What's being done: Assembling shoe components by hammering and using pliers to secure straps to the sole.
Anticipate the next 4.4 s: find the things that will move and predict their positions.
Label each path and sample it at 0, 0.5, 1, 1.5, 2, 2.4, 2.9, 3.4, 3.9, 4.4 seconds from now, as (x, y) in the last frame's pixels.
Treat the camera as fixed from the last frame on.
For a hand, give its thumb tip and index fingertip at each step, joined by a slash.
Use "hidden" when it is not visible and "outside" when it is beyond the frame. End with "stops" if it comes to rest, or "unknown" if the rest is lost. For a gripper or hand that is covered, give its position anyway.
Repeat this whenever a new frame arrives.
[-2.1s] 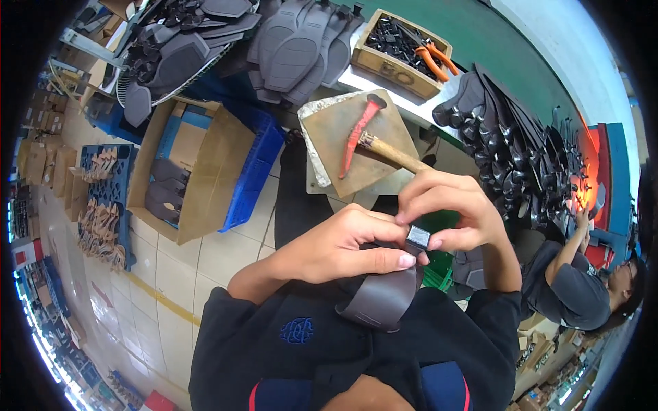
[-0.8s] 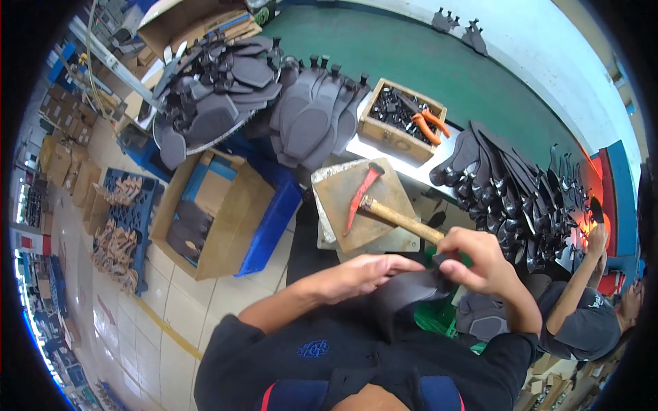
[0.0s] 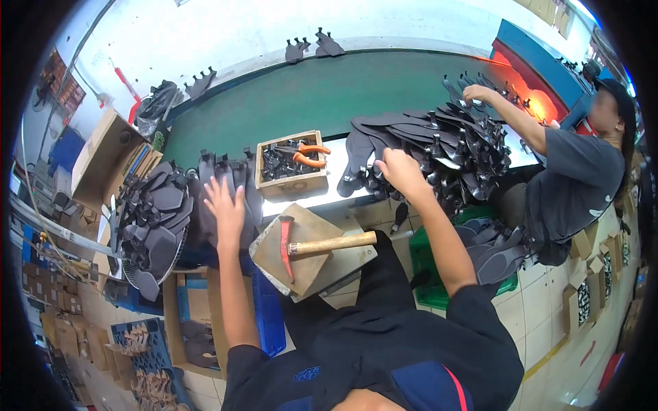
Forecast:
red-headed hammer with wooden handle: (314, 247) (314, 247) (362, 240) (427, 245) (398, 233) (392, 195) (356, 238) (342, 218) (337, 205) (302, 192)
dark heeled shoe sole: (382, 159) (269, 201) (295, 285) (296, 262) (296, 262) (296, 262) (296, 262) (296, 262) (296, 262) (302, 257)
small black heel tip: hidden hidden hidden hidden hidden (316, 227) (301, 269) (307, 261) (307, 254) (287, 221)
left hand: (240, 191)/(224, 177) (315, 214)/(277, 171) (268, 232)/(264, 218) (276, 170)/(274, 167) (271, 163)/(268, 162) (306, 232)/(304, 223) (291, 279)/(282, 268) (314, 272)/(300, 256) (306, 265)/(294, 255) (283, 220)/(267, 209)
right hand: (378, 156)/(388, 153) (299, 167)/(288, 170) (382, 248)/(381, 239) (411, 256)/(415, 271) (383, 243)/(382, 253) (357, 220)/(348, 211) (310, 277)/(301, 262) (314, 268)/(307, 256) (314, 258)/(309, 248) (297, 227)/(297, 219)

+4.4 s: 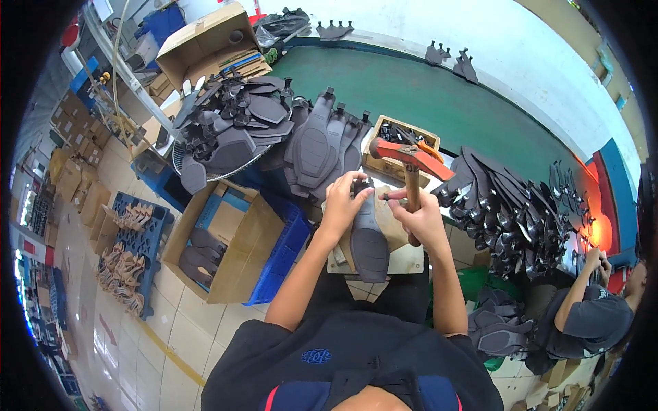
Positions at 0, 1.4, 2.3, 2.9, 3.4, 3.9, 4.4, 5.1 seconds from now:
red-headed hammer with wooden handle: (412, 180) (384, 199) (408, 214) (422, 210) (389, 239) stops
dark heeled shoe sole: (367, 234) (385, 252) (387, 252) (391, 298) (387, 321) (395, 319) (414, 304) (501, 328)
small black heel tip: (383, 196) hidden (376, 200) (399, 247) (401, 275) (407, 274) hidden hidden
left hand: (372, 192)/(364, 174) (377, 211)/(374, 198) (381, 221)/(359, 172) (392, 261)/(394, 252) (398, 286)/(403, 304) (407, 285)/(412, 301) (415, 298)/(423, 296) (455, 335)/(468, 310)
right hand: (390, 206)/(392, 199) (387, 207)/(387, 195) (413, 237)/(412, 220) (424, 222)/(426, 202) (417, 266)/(389, 269) (412, 279)/(393, 265) (471, 262)/(467, 250) (508, 334)/(522, 332)

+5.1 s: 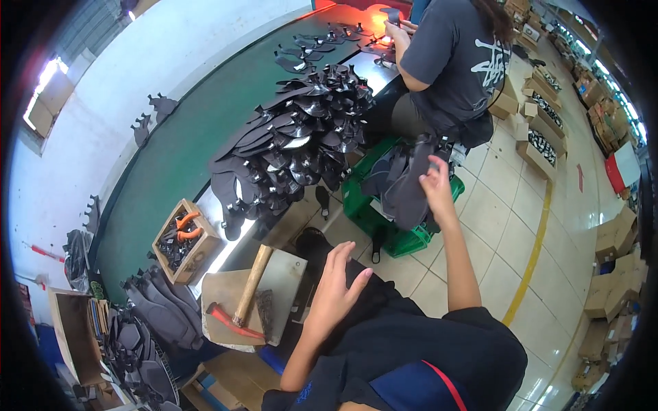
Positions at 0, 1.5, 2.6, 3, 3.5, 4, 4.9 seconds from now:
red-headed hammer with wooden handle: (247, 298) (253, 288) (334, 223) (235, 222) (188, 253) (194, 258) (190, 248)
dark heeled shoe sole: hidden (230, 377) (207, 343) (207, 343) (207, 343) (207, 343) (243, 313)
small black heel tip: hidden hidden hidden (185, 280) (205, 315) (208, 314) (202, 291)
left hand: (372, 272)/(354, 244) (247, 323)/(227, 303) (171, 246)/(170, 247) (192, 288)/(182, 286) (213, 327)/(198, 330) (212, 327)/(204, 325) (207, 288)/(197, 282)
right hand: (423, 181)/(429, 161) (268, 280)/(247, 258) (323, 244)/(323, 248) (237, 263)/(231, 261) (214, 312)/(205, 305) (219, 320)/(206, 305) (207, 291)/(207, 288)

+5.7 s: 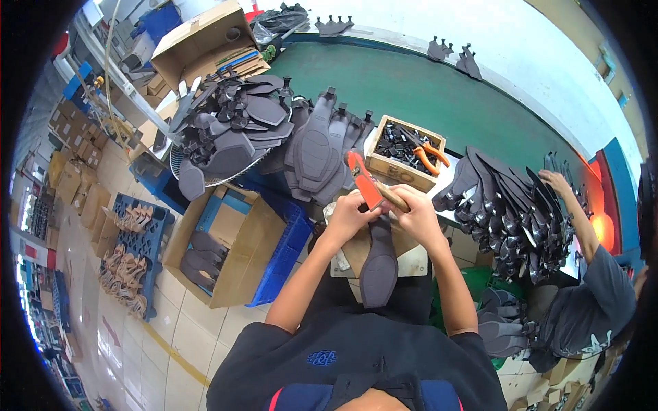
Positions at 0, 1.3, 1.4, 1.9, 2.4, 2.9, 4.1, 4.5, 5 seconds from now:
red-headed hammer with wooden handle: (380, 190) (424, 203) (479, 202) (431, 209) (382, 236) stops
dark heeled shoe sole: (379, 257) (378, 255) (378, 258) (389, 319) (383, 339) (375, 365) (319, 134) (316, 142) (316, 142)
dark heeled shoe sole: hidden hidden hidden hidden hidden hidden hidden (561, 194) (391, 257)
small black heel tip: hidden (380, 203) (380, 203) (407, 271) (404, 297) (424, 345) hidden hidden hidden
left hand: (381, 210)/(377, 200) (386, 228)/(354, 169) (389, 231)/(353, 172) (405, 286)/(391, 281) (403, 315)/(395, 321) (411, 361)/(414, 365) (352, 134)/(345, 113) (370, 153)/(365, 127) (404, 272)/(418, 230)
right hand: (387, 206)/(387, 197) (433, 237)/(437, 227) (449, 238)/(453, 220) (432, 233)/(434, 218) (418, 296)/(394, 285) (424, 352)/(419, 330) (505, 287)/(504, 284) (571, 206)/(577, 203) (409, 234)/(429, 184)

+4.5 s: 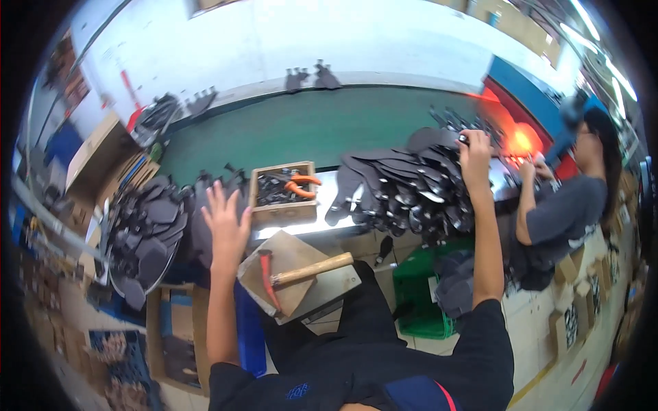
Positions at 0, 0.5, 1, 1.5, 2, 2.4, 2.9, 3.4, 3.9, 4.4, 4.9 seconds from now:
red-headed hammer with wooden handle: (295, 274) (295, 274) (371, 276) (401, 283) (388, 258) (349, 228) (315, 216) (285, 229) (284, 248) (307, 228) (291, 249)
dark heeled shoe sole: (437, 141) (259, 288) (274, 278) (288, 282) (288, 282) (288, 282) (290, 281) (306, 290) stops
small black heel tip: hidden hidden hidden hidden (273, 186) (294, 249) (285, 232) (274, 247) (278, 249) (282, 250) hidden
left hand: (249, 209)/(236, 190) (295, 294)/(297, 255) (279, 242)/(263, 226) (262, 185)/(260, 183) (271, 193)/(267, 193) (288, 262)/(282, 263) (276, 241)/(259, 230) (284, 254)/(275, 245) (284, 258)/(276, 249) (285, 258)/(282, 249) (285, 258)/(281, 248)
right hand: (460, 143)/(463, 136) (297, 261)/(285, 214) (375, 289)/(386, 287) (382, 287)/(387, 293) (363, 263)/(356, 248) (316, 251)/(307, 240) (293, 240)/(293, 229) (283, 243)/(276, 237) (288, 255)/(282, 246) (304, 244)/(296, 237) (298, 265)/(297, 253)

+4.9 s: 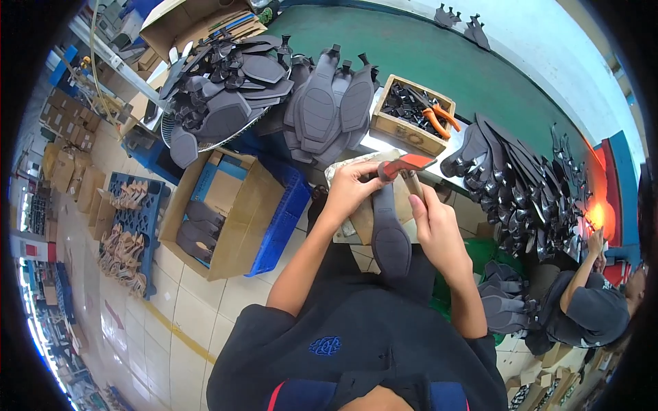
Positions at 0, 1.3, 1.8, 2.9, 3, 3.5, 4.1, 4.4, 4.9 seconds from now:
red-headed hammer with wooden handle: (411, 180) (397, 204) stops
dark heeled shoe sole: (389, 228) (387, 294) (379, 341) (404, 295) (408, 294) (387, 272) (380, 178) (363, 107) (352, 111)
small black heel tip: hidden (400, 241) (430, 313) (418, 236) (420, 238) (395, 209) (391, 112) (369, 41) hidden
left hand: (387, 182)/(387, 169) (396, 262)/(389, 262) (413, 323)/(423, 328) (420, 258)/(420, 270) (419, 256)/(421, 264) (395, 227)/(400, 225) (351, 146)/(362, 131) (356, 85)/(350, 64) (375, 96)/(348, 78)
right hand: (413, 201)/(415, 187) (398, 214)/(396, 189) (427, 325)/(421, 298) (438, 257)/(425, 231) (438, 251)/(425, 239) (426, 291)/(402, 259) (392, 201)/(393, 177) (428, 222)/(428, 207) (452, 247)/(445, 242)

